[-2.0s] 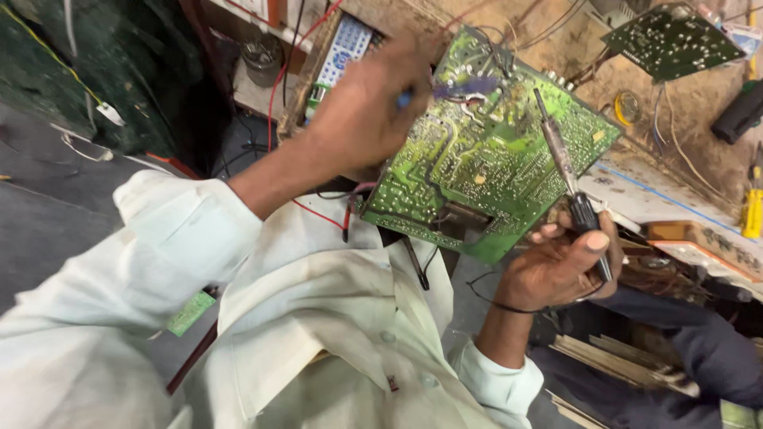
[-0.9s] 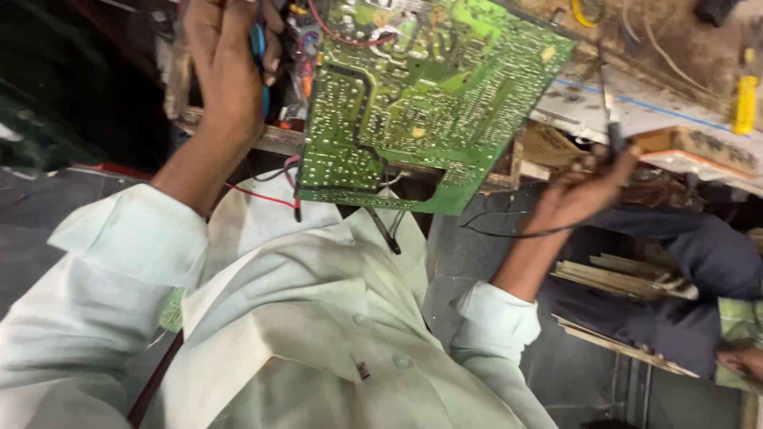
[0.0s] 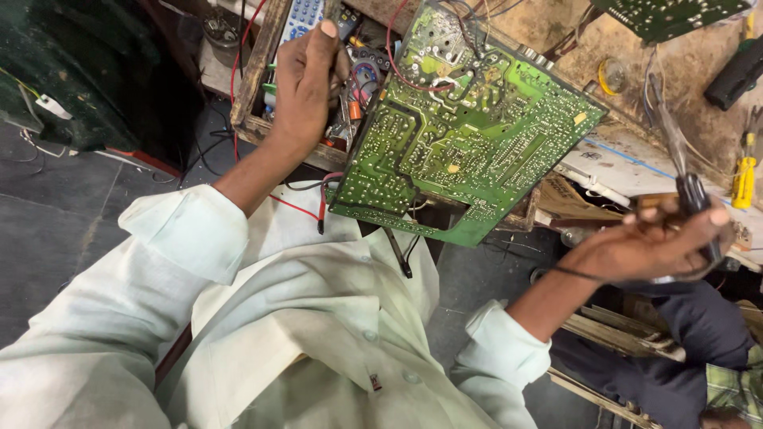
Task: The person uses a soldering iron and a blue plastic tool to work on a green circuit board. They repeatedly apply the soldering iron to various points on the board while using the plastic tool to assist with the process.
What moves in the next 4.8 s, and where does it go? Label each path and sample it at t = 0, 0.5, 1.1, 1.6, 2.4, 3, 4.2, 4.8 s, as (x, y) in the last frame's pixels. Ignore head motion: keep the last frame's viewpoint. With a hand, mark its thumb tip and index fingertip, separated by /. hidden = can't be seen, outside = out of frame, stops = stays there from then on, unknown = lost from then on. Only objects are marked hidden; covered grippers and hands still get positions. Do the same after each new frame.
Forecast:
soldering iron with black handle: (687, 176) (539, 167) (528, 154) (527, 154) (532, 159) (512, 151) (500, 153) (501, 152)
left hand: (320, 27)/(338, 78) (335, 46)/(340, 73) (338, 48)/(343, 73) stops
right hand: (721, 211)/(701, 197) (577, 207)/(599, 179) (563, 185)/(572, 163) (556, 188)/(569, 162) (553, 203)/(569, 163) (541, 192)/(559, 163) (524, 198)/(536, 166) (526, 196)/(538, 162)

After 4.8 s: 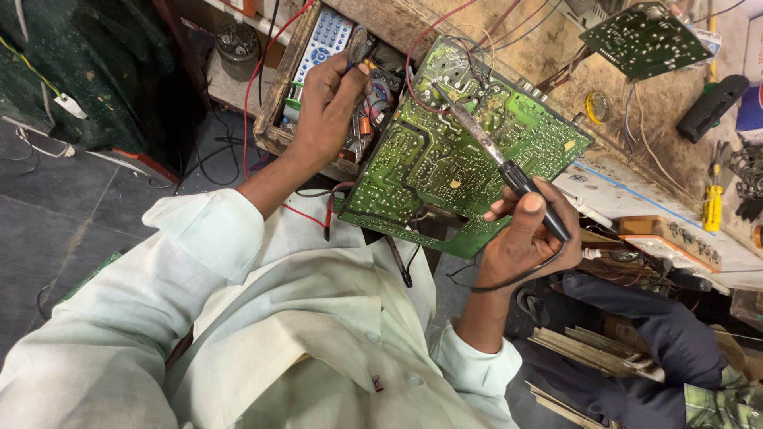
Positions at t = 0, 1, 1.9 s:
blue plastic toothbrush: (349, 67) (350, 65) (378, 63)
left hand: (362, 68)/(362, 93) (361, 66)/(364, 89) (399, 51)/(384, 53)

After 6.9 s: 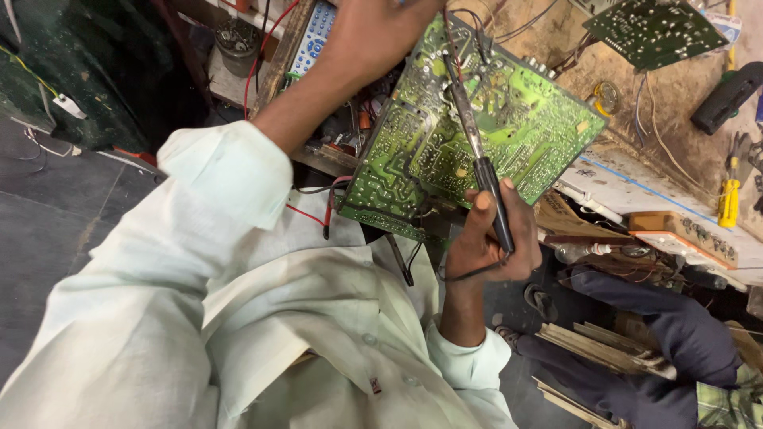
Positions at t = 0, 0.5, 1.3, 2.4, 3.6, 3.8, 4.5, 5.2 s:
soldering iron with black handle: (482, 164) (481, 161) (510, 195) (502, 192) (473, 192) (469, 194) (470, 195) (478, 193)
blue plastic toothbrush: hidden (361, 20) (376, 75) (366, 75) (350, 106) (351, 105) (350, 107) (350, 72)
left hand: outside (354, 15)/(344, 26) (409, 74)/(400, 64) (368, 76)/(362, 76) (388, 104)/(392, 93) (390, 103)/(393, 94) (390, 105)/(393, 96) (349, 76)/(364, 63)
right hand: (491, 199)/(509, 179) (491, 194)/(508, 178) (539, 245)/(547, 221) (531, 230)/(544, 206) (484, 231)/(500, 205) (477, 235)/(495, 208) (477, 233)/(496, 210) (487, 230)/(505, 206)

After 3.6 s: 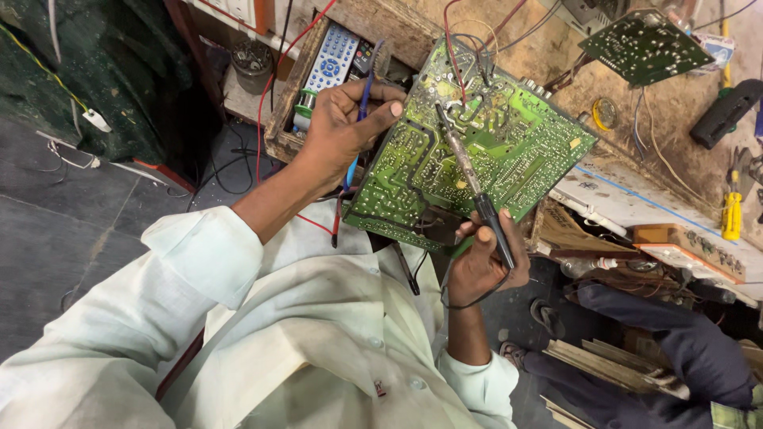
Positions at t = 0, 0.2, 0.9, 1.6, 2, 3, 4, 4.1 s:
soldering iron with black handle: (479, 197) (476, 198) (476, 199) (485, 197) (485, 194) (518, 203) (481, 198) (479, 197)
blue plastic toothbrush: (362, 113) (363, 112) (362, 114) (363, 81) (392, 88) (379, 109) (387, 103) (387, 103)
left hand: (399, 111)/(402, 101) (400, 110)/(403, 102) (400, 112)/(403, 104) (362, 85)/(376, 73) (393, 105)/(392, 93) (394, 115)/(376, 115) (395, 103)/(376, 108) (396, 105)/(377, 109)
right hand: (490, 234)/(506, 210) (483, 238)/(501, 213) (483, 236)/(502, 214) (493, 233)/(510, 210) (492, 233)/(510, 211) (536, 242)/(548, 217) (489, 233)/(509, 212) (487, 232)/(507, 211)

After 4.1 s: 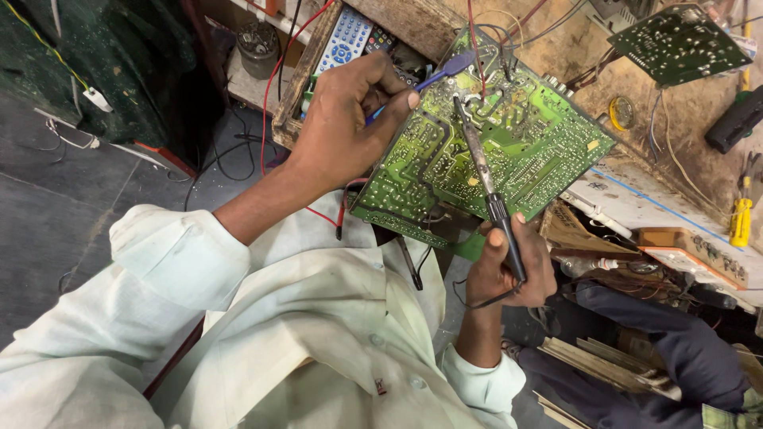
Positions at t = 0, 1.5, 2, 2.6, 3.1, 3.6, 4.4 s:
blue plastic toothbrush: (403, 95) (384, 90) stops
left hand: (412, 98)/(391, 101) (389, 93)/(375, 99) (389, 89)/(378, 97) stops
right hand: (500, 233)/(520, 213) (524, 245)/(539, 216) (514, 238)/(529, 214) (503, 243)/(519, 220) (508, 246)/(521, 223) (514, 247)/(527, 224) (519, 243)/(529, 223)

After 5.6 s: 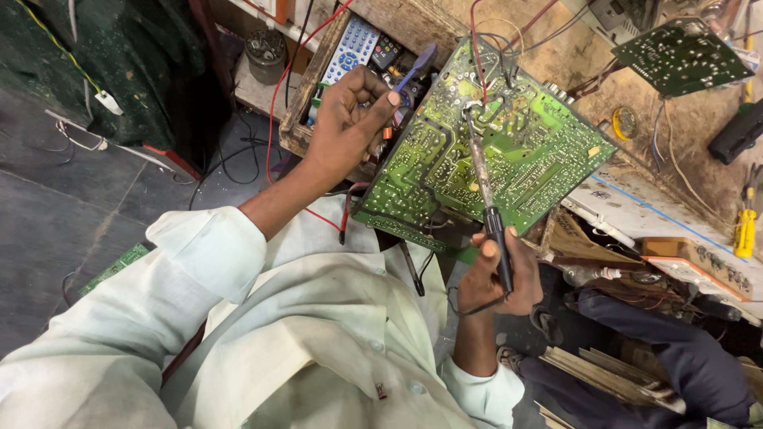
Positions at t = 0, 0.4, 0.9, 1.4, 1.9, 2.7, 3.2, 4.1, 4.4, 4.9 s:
soldering iron with black handle: (490, 209) (489, 205) (487, 207) (499, 207) (503, 203) (510, 201) (516, 200) (515, 198) (511, 201) (523, 194)
blue plastic toothbrush: (395, 91) (394, 91) (393, 91) (389, 97) (397, 98) (408, 116) (411, 116) (324, 119) (325, 104) (343, 116)
left hand: (395, 97)/(386, 102) (395, 97)/(385, 103) (393, 97)/(385, 103) (392, 105)/(382, 101) (393, 109)/(389, 89) (408, 122)/(397, 117) (411, 123)/(398, 118) (339, 189)/(339, 193) (399, 143)/(373, 150) (415, 155)/(385, 157)
right hand: (471, 243)/(495, 217) (487, 245)/(506, 228) (485, 242)/(507, 229) (510, 241)/(525, 222) (512, 239)/(528, 221) (529, 240)/(539, 219) (538, 238)/(543, 216) (526, 233)/(541, 217) (517, 234)/(535, 218) (553, 223)/(553, 208)

